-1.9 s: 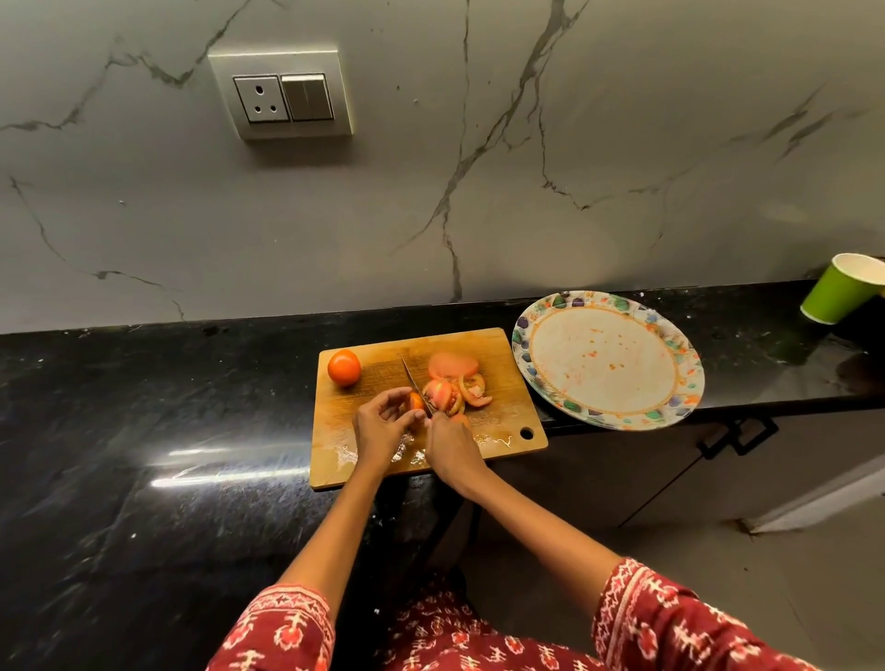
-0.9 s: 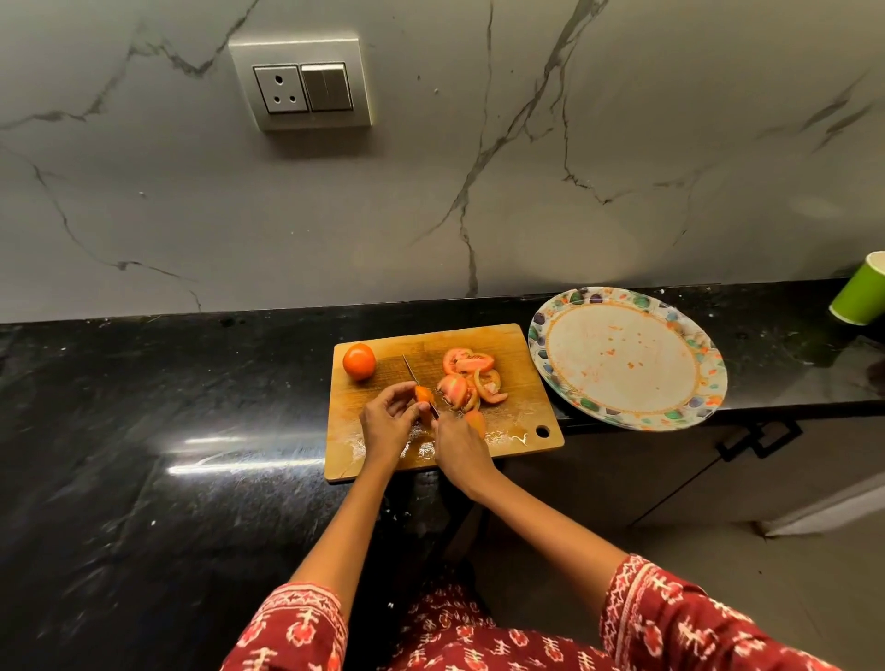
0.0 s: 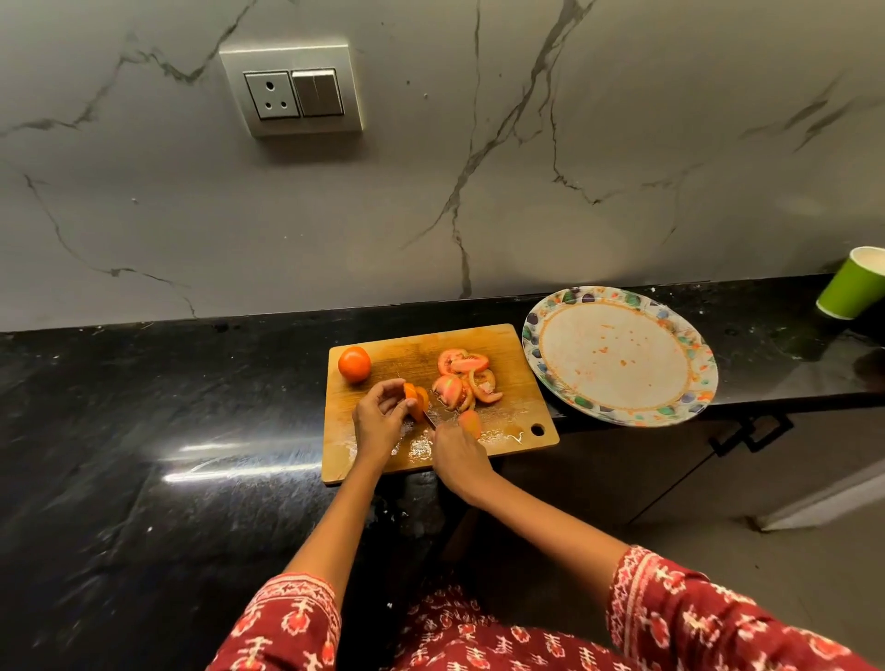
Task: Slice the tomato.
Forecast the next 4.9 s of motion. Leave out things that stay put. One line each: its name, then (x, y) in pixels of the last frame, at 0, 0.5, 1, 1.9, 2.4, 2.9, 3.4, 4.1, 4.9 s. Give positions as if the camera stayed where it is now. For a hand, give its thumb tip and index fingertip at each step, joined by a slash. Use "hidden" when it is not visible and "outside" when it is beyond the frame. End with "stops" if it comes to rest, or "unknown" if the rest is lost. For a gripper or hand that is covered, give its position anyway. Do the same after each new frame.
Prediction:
red-handled knife: (429, 415) (433, 427) (433, 433) (422, 391) (416, 385) (421, 381) (419, 390) (410, 396) (418, 426)
partly cut tomato piece: (413, 397) (413, 396) (397, 391) (411, 391) (409, 392) (417, 394) (415, 392) (408, 393) (392, 399)
left hand: (412, 403)/(404, 382) (424, 420)/(411, 381) (407, 405)/(395, 379) (413, 402)/(403, 375) (410, 400)/(399, 379) (417, 401)/(408, 381) (414, 401)/(406, 383) (413, 410)/(402, 377) (398, 411)/(390, 389)
right hand: (442, 436)/(440, 439) (446, 445)/(447, 444) (455, 452)/(451, 447) (434, 413)/(439, 430) (427, 409)/(431, 422) (430, 409)/(434, 418) (430, 418)/(432, 435) (422, 416)/(428, 427) (436, 443)/(435, 439)

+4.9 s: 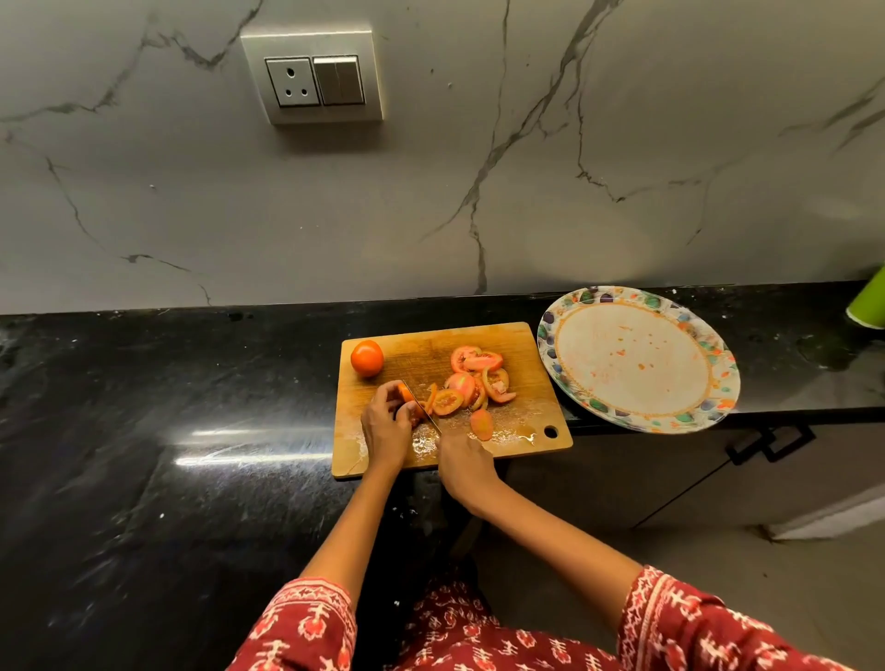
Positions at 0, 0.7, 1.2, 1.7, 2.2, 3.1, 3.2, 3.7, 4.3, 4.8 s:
red-handled knife: (431, 423) (447, 388) (469, 370) (500, 372) (464, 391) (484, 393) (491, 380) (481, 336) (449, 338) (453, 335)
partly cut tomato piece: (405, 394) (425, 392) (413, 413) (420, 411) (420, 413) hidden hidden hidden hidden hidden
round red tomato: (366, 358) (366, 358) (366, 358) (366, 358) (366, 358) (366, 358) (366, 358) (366, 358) (369, 356) (395, 395)
left hand: (411, 407)/(403, 385) (419, 405)/(405, 363) (411, 426)/(397, 389) (416, 418)/(406, 384) (419, 429)/(405, 395) (445, 395)/(447, 377) (449, 392)/(453, 368) (421, 376)/(419, 356) (390, 366)/(354, 327) (421, 415)/(398, 378)
right hand: (449, 441)/(447, 437) (457, 408)/(460, 428) (478, 390)/(477, 414) (522, 393)/(529, 412) (481, 416)/(485, 411) (472, 406)/(494, 385) (478, 393)/(499, 374) (485, 368)/(498, 358) (450, 358)/(457, 361) (466, 354)/(463, 369)

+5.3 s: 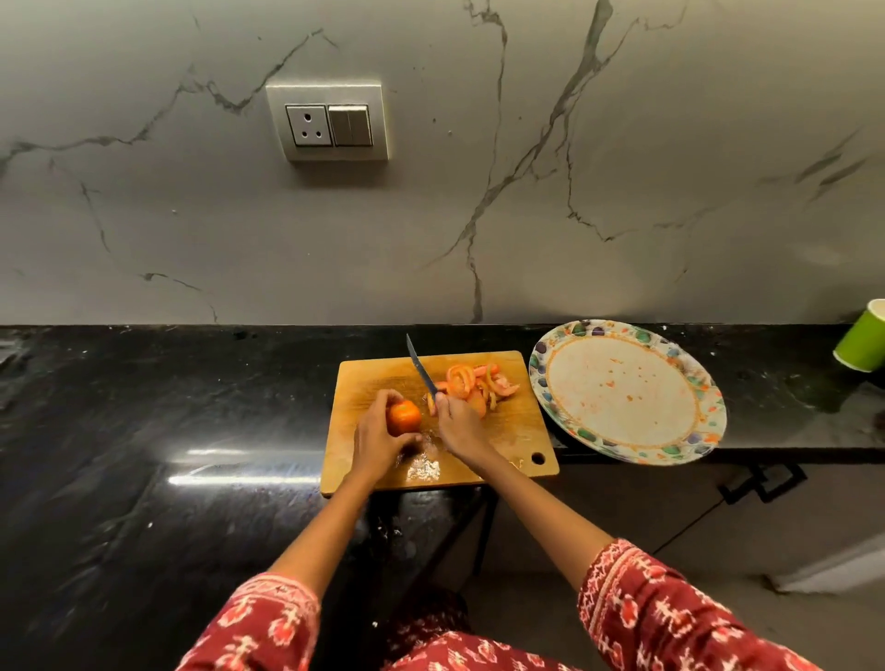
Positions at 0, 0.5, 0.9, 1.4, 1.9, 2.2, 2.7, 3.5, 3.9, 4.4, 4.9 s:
red-handled knife: (427, 379) (425, 404) (424, 406) (418, 417) (414, 415) (417, 423) (413, 417) (423, 420) (419, 420) (412, 411) (414, 418)
right hand: (439, 393)/(427, 417) (441, 426)/(440, 442) (438, 429)/(440, 436) (436, 441)/(436, 443) (433, 439)/(429, 436) (438, 454)/(432, 451) (432, 444)/(427, 443) (440, 442)/(439, 441) (436, 447)/(436, 445) (422, 433)/(425, 432) (434, 447)/(431, 440)

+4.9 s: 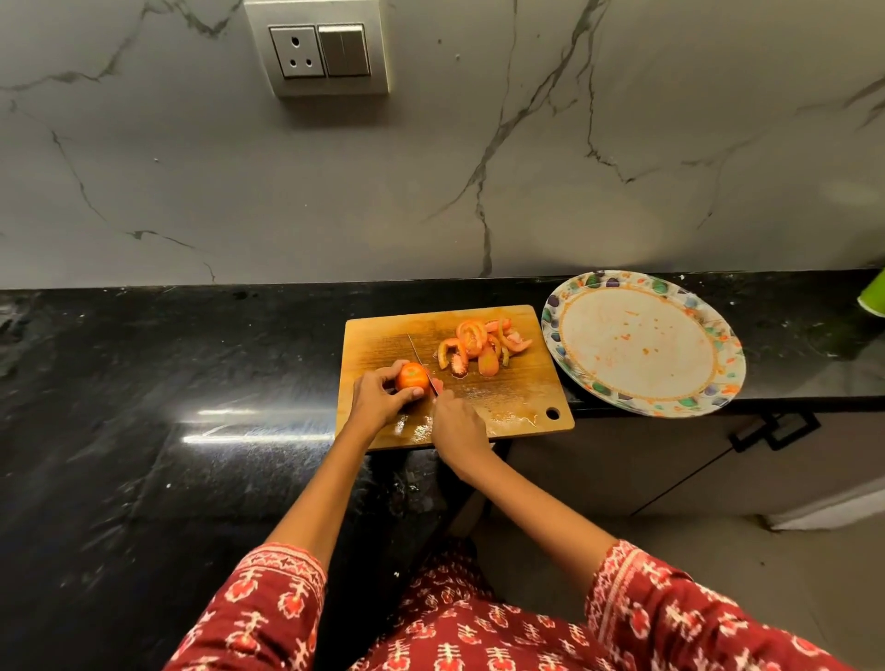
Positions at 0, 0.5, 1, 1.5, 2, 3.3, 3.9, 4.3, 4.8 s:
red-handled knife: (426, 375) (427, 381) (447, 392) (434, 377) (434, 380) (424, 370) (422, 377) (440, 407) (432, 376)
right hand: (447, 403)/(444, 396) (445, 403)/(443, 403) (466, 415)/(462, 408) (452, 403)/(454, 403) (452, 403)/(453, 402) (435, 390)/(437, 389) (441, 399)/(438, 390) (466, 432)/(460, 425) (447, 403)/(446, 408)

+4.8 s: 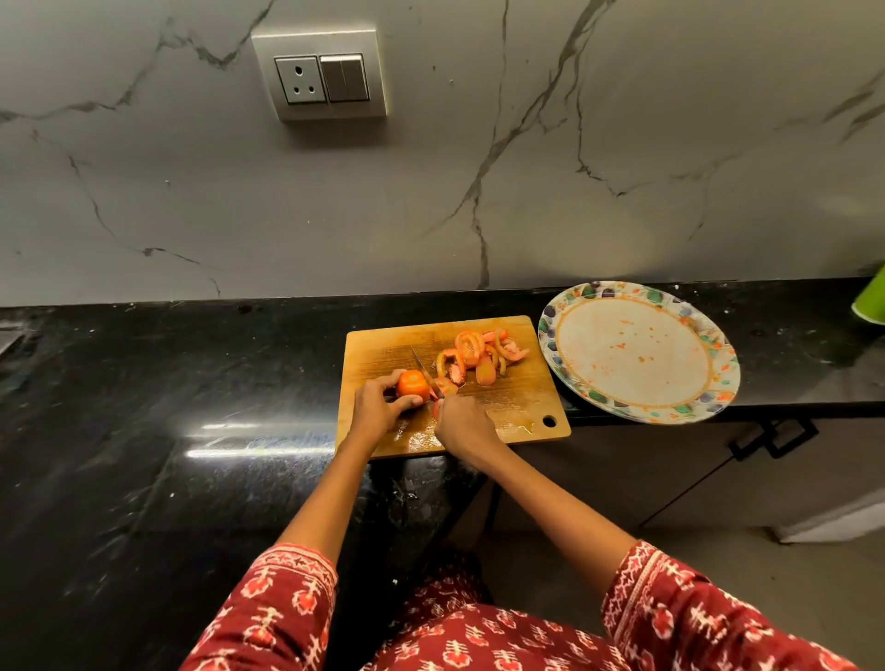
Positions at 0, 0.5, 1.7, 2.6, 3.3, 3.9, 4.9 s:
red-handled knife: (430, 385) (428, 384) (434, 407) (440, 389) (430, 387) (424, 382) (424, 382)

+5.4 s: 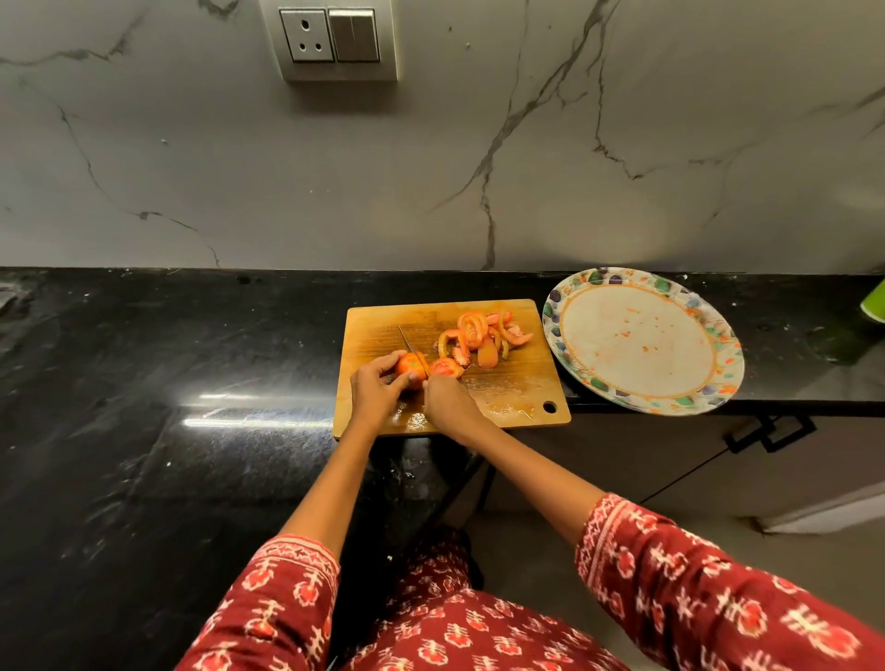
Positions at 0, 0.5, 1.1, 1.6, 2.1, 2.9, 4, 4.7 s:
red-handled knife: (418, 361) (417, 371) (442, 370) (429, 368) (424, 361) (421, 367) (429, 372) (428, 372)
right hand: (429, 387)/(429, 396) (432, 397)/(433, 404) (454, 392)/(456, 408) (444, 391)/(446, 398) (442, 390)/(439, 391) (431, 392)/(435, 405) (440, 389)/(445, 399) (441, 398)/(443, 400)

